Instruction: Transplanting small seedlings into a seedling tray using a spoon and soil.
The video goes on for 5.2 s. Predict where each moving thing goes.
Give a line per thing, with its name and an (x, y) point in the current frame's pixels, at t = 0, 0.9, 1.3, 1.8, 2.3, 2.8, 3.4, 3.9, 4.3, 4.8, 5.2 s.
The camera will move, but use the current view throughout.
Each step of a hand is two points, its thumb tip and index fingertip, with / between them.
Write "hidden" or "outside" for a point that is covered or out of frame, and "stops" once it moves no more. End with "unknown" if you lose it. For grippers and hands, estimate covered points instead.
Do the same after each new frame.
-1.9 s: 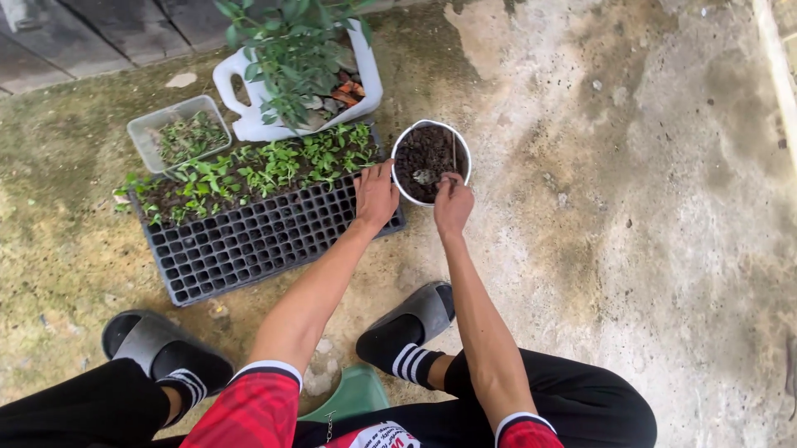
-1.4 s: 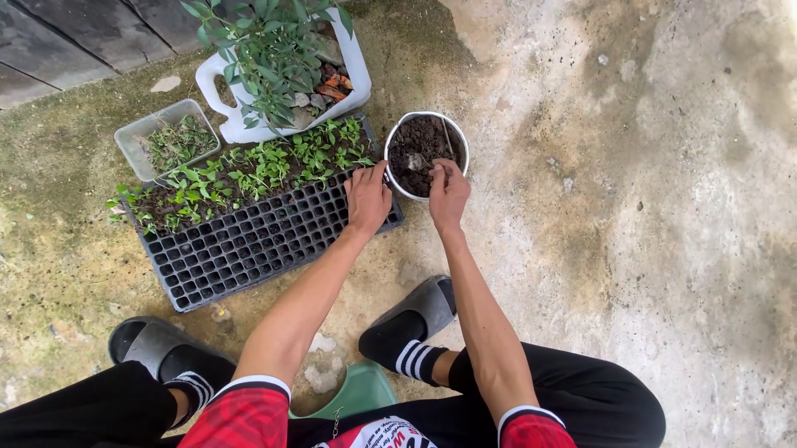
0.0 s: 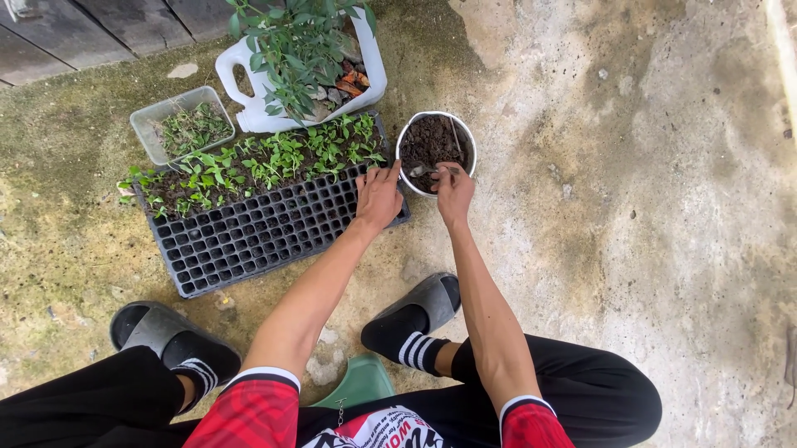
small metal spoon: (427, 171) (288, 201) (191, 232) (156, 236) (151, 234) (150, 231) (154, 231) (147, 232) (158, 227) (340, 142) (442, 148)
left hand: (396, 188)/(398, 161) (242, 221)/(241, 206) (168, 262)/(157, 249) (167, 261)/(148, 239) (172, 253)/(157, 232) (174, 255)/(159, 233) (159, 250)/(140, 233) (174, 252)/(160, 231) (162, 245)/(148, 231) (310, 197)/(311, 183) (391, 170)/(397, 159)
right hand: (445, 168)/(435, 165) (304, 196)/(296, 193) (207, 227)/(198, 222) (170, 231)/(162, 225) (165, 233)/(157, 227) (160, 234)/(153, 228) (164, 230)/(159, 223) (153, 235)/(148, 230) (170, 227)/(164, 220) (359, 132)/(347, 129) (454, 147)/(449, 146)

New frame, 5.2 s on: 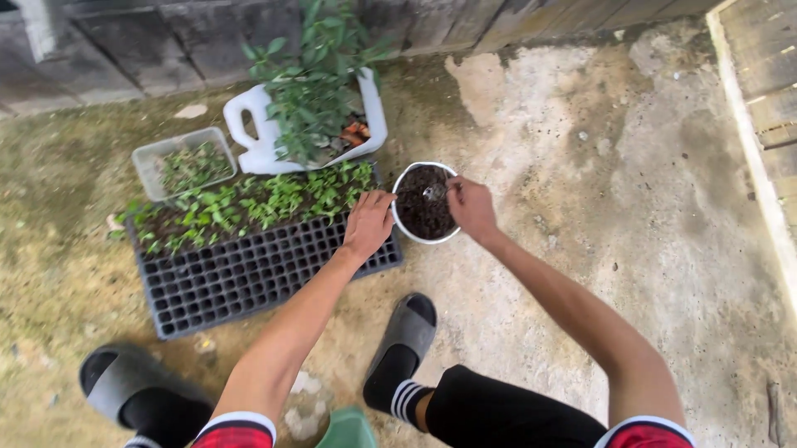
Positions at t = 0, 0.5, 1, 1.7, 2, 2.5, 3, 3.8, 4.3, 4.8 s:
small metal spoon: (438, 190) (430, 197) (434, 198) (256, 225) (184, 255) (143, 263) (148, 264) (145, 261) (152, 265) (143, 265)
left hand: (389, 209)/(395, 199) (400, 207)/(405, 191) (390, 209)/(399, 193) (214, 254)/(216, 237) (145, 289)/(141, 272) (173, 292)/(164, 265) (167, 287)/(155, 265) (161, 287)/(149, 265) (155, 284)/(139, 266) (160, 286)/(149, 267)
right hand: (450, 190)/(444, 189) (443, 194)/(434, 193) (453, 193)/(443, 192) (275, 215)/(265, 214) (199, 247)/(190, 246) (148, 263)/(149, 261) (160, 262)/(156, 261) (156, 260)/(154, 258) (162, 259)/(162, 263) (151, 257)/(154, 269)

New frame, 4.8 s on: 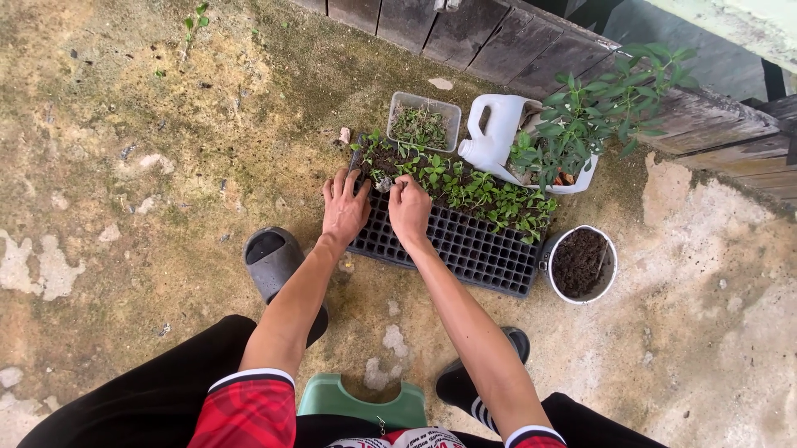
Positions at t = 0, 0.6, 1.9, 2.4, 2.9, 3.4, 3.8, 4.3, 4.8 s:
small metal spoon: (390, 184) (391, 182) (441, 183) (615, 261) hidden hidden hidden hidden hidden
left hand: (365, 203)/(368, 184) (368, 206)/(373, 182) (376, 186)/(379, 178) (549, 240)/(554, 235) (591, 278)/(596, 274) (500, 174)/(507, 169) (412, 113)/(411, 116) (402, 142)/(394, 133) (421, 125)/(422, 107)
right hand: (400, 182)/(394, 191) (401, 182)/(394, 185) (457, 183)/(449, 178) (634, 257)/(626, 257) (598, 274)/(590, 268) (553, 211)/(550, 211) (451, 134)/(448, 139) (414, 149)/(418, 144) (431, 114)/(429, 108)

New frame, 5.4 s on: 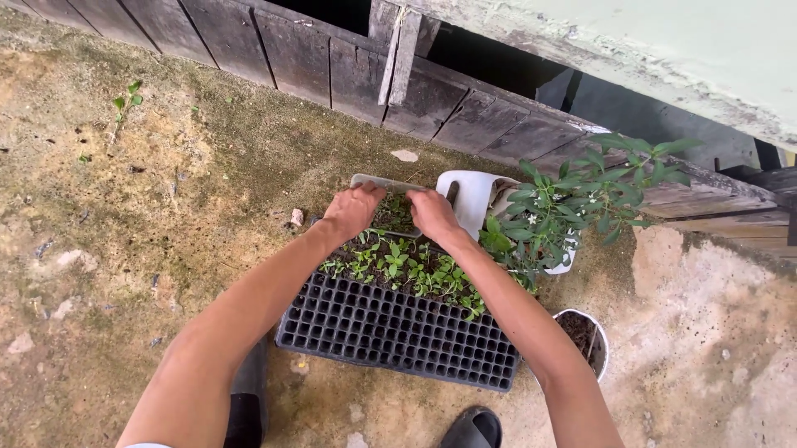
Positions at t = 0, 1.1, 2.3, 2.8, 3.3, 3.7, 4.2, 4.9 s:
left hand: (361, 213)/(375, 202) (366, 216)/(386, 211) (379, 191)/(373, 191) (349, 215)/(353, 213) (382, 202)/(385, 194) (379, 208)/(382, 190) (375, 209)/(379, 196) (387, 197)/(375, 188)
right hand: (412, 214)/(407, 204) (407, 229)/(401, 223) (388, 221)/(378, 206) (402, 220)/(403, 217) (389, 200)/(388, 188) (392, 199)/(393, 192) (399, 199)/(397, 196) (400, 203)/(397, 199)

